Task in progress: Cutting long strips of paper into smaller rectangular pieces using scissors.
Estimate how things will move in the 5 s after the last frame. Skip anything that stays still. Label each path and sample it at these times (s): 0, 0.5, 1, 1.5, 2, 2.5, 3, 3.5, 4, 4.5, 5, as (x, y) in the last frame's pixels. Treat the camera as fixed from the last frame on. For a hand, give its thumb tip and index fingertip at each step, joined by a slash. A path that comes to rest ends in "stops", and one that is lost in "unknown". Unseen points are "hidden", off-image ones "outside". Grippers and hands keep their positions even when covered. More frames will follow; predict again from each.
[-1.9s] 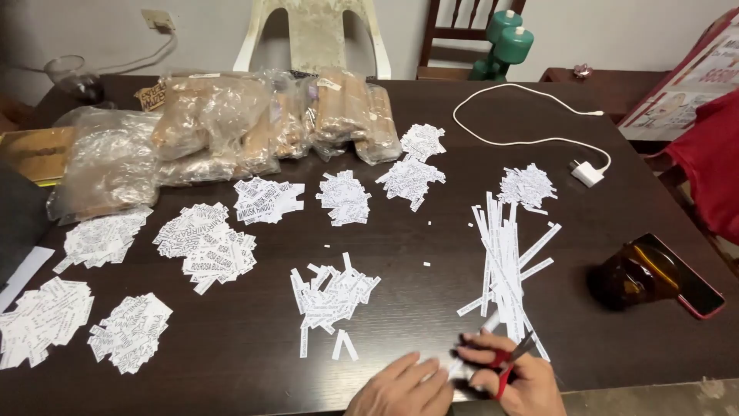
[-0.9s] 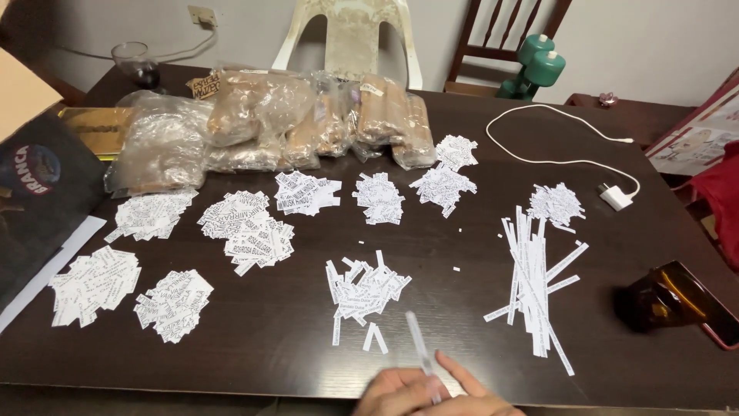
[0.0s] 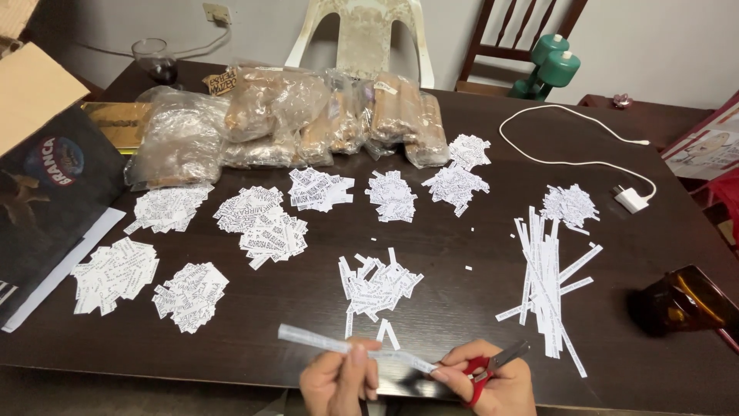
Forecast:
red-handled scissors: (487, 367) (446, 364) (405, 365) (405, 364) (457, 341) (408, 367) (407, 361) (460, 341) (421, 350) (400, 357) (451, 332)
long printed paper strip: (358, 348) (330, 321) (362, 335) (358, 336) (358, 344) (354, 318) (368, 329) (356, 337) (355, 313) (375, 324) (369, 336)
left hand: (366, 350)/(384, 345) (375, 314)/(386, 339) (399, 328)/(404, 338) (396, 328)/(401, 342) (406, 340)/(410, 341) (373, 313)/(385, 313) (386, 321)/(393, 333) (392, 334)/(402, 332) (362, 311)/(372, 307) (382, 319)/(391, 337) (389, 332)/(398, 329)
right hand: (435, 373)/(444, 370) (424, 375)/(413, 376) (382, 388)/(385, 384) (380, 396)/(378, 392) (415, 343)/(425, 332) (390, 399)/(380, 380) (382, 388)/(377, 384) (412, 344)/(415, 338) (397, 376)/(391, 361) (374, 386)/(373, 384) (408, 335)/(418, 325)

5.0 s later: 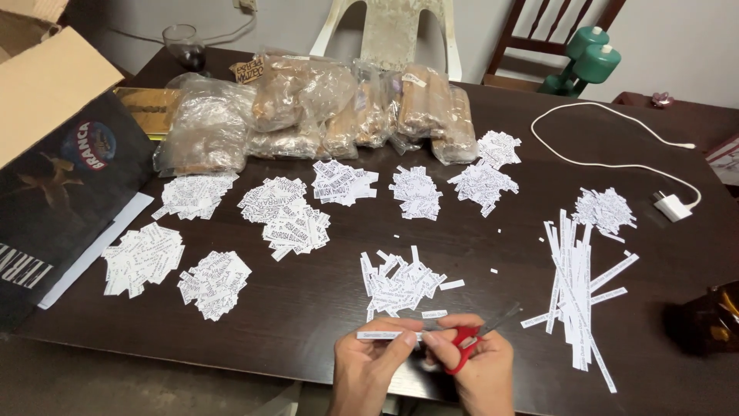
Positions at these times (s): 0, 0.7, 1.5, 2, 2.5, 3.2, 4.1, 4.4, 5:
red-handled scissors: (475, 335) (416, 362) (453, 348) (496, 359) (521, 350) (636, 394) (585, 357) (578, 355) (525, 413)
long printed paper strip: (390, 335) (413, 326) (392, 327) (469, 303) (535, 314) hidden hidden hidden hidden
long printed paper strip: (574, 307) (574, 307) (574, 307) (574, 307) (574, 307) (574, 307) (522, 338) (512, 400) (436, 371)
left hand: (413, 333)/(421, 330) (408, 326)/(415, 332) (401, 324)/(399, 326) (474, 303)/(475, 307) (527, 317)/(530, 320) (483, 338)/(477, 301) (493, 400)/(504, 369) (480, 404)/outside (400, 347)/(400, 350)
right hand: (430, 336)/(440, 326) (393, 394)/(385, 389) (430, 367)/(420, 368) (472, 387)/(468, 372) (496, 370)/(490, 362) (595, 405)/(573, 358) (566, 378)/(538, 322) (545, 370)/(536, 322) (486, 403)/(489, 402)

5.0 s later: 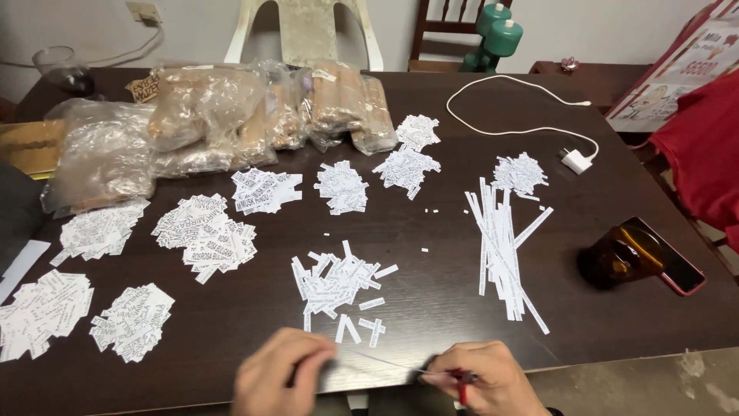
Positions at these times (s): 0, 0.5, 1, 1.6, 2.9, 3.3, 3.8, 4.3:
red-handled scissors: (462, 380) (488, 276) (367, 321) (379, 323) (386, 357) (404, 347) (442, 339) (487, 299)
long printed paper strip: (375, 361) (349, 373) (312, 370) (271, 350) (305, 318) (324, 320) (354, 303) (352, 316)
left hand: (329, 346)/(330, 349) (281, 401)/(287, 395) (296, 397)/(285, 407) (186, 367)/(176, 364) (334, 305)/(352, 319) (355, 304)/(361, 323) (386, 292)/(389, 309) (390, 302)/(396, 307)
right hand: (425, 380)/(430, 377) (452, 286)/(436, 280) (332, 343)/(326, 327) (339, 362)/(350, 368) (358, 389)/(357, 376) (389, 382)/(378, 375) (413, 350)/(415, 351) (438, 301)/(442, 297)

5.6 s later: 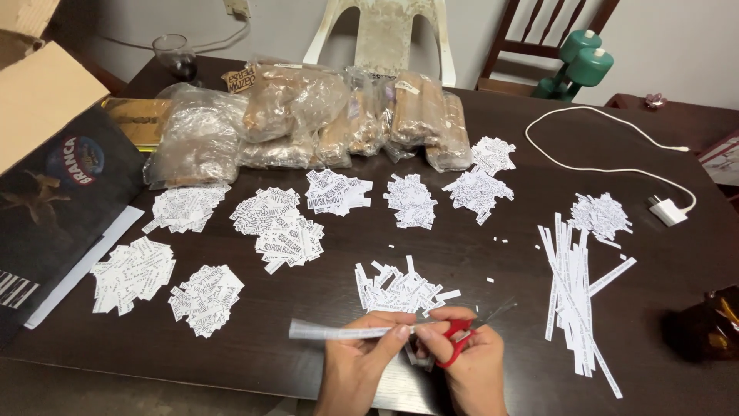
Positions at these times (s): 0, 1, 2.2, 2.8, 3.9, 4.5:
red-handled scissors: (469, 328) (430, 357) (421, 364) (474, 339) (416, 365) (587, 391)
long printed paper strip: (356, 333) (362, 323) (403, 330) (398, 342) (404, 328) hidden
left hand: (403, 328)/(412, 325) (399, 323)/(408, 324) (393, 328)/(397, 339) (407, 342)/(417, 335) (402, 330)/(411, 337) outside/(454, 380)
right hand: (423, 329)/(432, 317) (403, 362)/(399, 359) (397, 389)/(391, 383) (425, 343)/(435, 329) (388, 385)/(388, 391) (587, 398)/(536, 400)

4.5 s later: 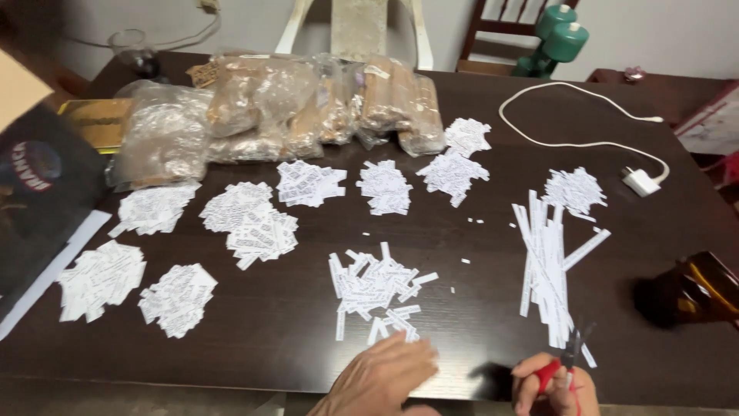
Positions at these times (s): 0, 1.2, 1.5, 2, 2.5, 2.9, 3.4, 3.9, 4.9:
red-handled scissors: (563, 365) (570, 415) (553, 368) (461, 314) (481, 323) (422, 354) (408, 347) (465, 323) (397, 352)
long printed paper strip: (555, 288) (579, 410) (490, 387) (378, 331) (388, 322) (346, 299) (353, 313) (336, 325) (346, 318)
left hand: (439, 414)/(433, 364) outside (426, 402)/(430, 413) (388, 367)/(398, 331) (409, 341)/(413, 335) (374, 297)/(389, 303) (387, 313)/(398, 319) (385, 326)/(397, 323) (378, 315)/(385, 335)
right hand: (563, 372)/(516, 377) (525, 403)/(522, 386) (499, 362)/(502, 349) (417, 311)/(424, 307) (431, 310)/(442, 312) (404, 379)/(391, 364) (382, 375)/(375, 370) (416, 325)/(423, 310) (369, 380)/(367, 379)

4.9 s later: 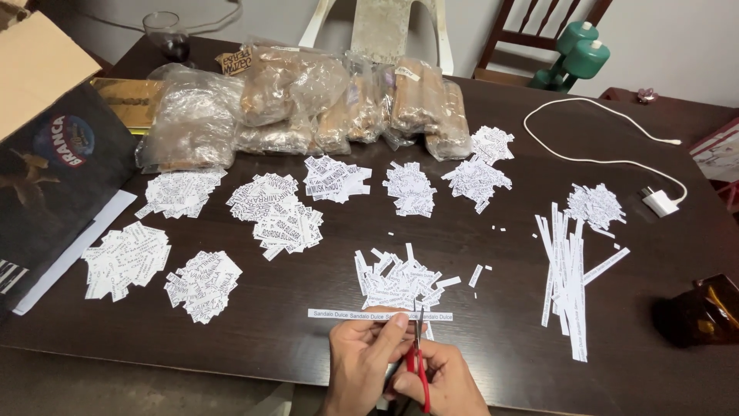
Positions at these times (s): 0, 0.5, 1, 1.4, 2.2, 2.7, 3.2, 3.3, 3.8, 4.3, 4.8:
red-handled scissors: (417, 352) (472, 328) (472, 328) (426, 352) (470, 333) (490, 327) (418, 356) (418, 357) (461, 334) (524, 354) (529, 367)
long printed paper strip: (380, 315) (369, 325) (372, 334) (370, 308) (383, 328) (393, 319) (415, 321) (415, 322) (389, 323) (455, 325) (553, 324)
left hand: (404, 315)/(410, 335) (408, 328)/(418, 326) (406, 332)/(417, 335) (382, 305)/(391, 307) (409, 327)/(419, 326) (385, 322)/(396, 317) (406, 322)/(415, 326) (407, 321)/(417, 330) (399, 325)/(404, 323) (461, 318)/(451, 319) (548, 325)/(548, 324)
right hand: (388, 378)/(386, 377) (421, 332)/(429, 319) (425, 333)/(437, 314) (405, 379)/(397, 364) (421, 338)/(426, 327) (442, 330)/(447, 322) (392, 385)/(388, 385) (389, 385)/(388, 386) (434, 345)/(419, 346) (493, 365)/(481, 360) (502, 391)/(494, 374)

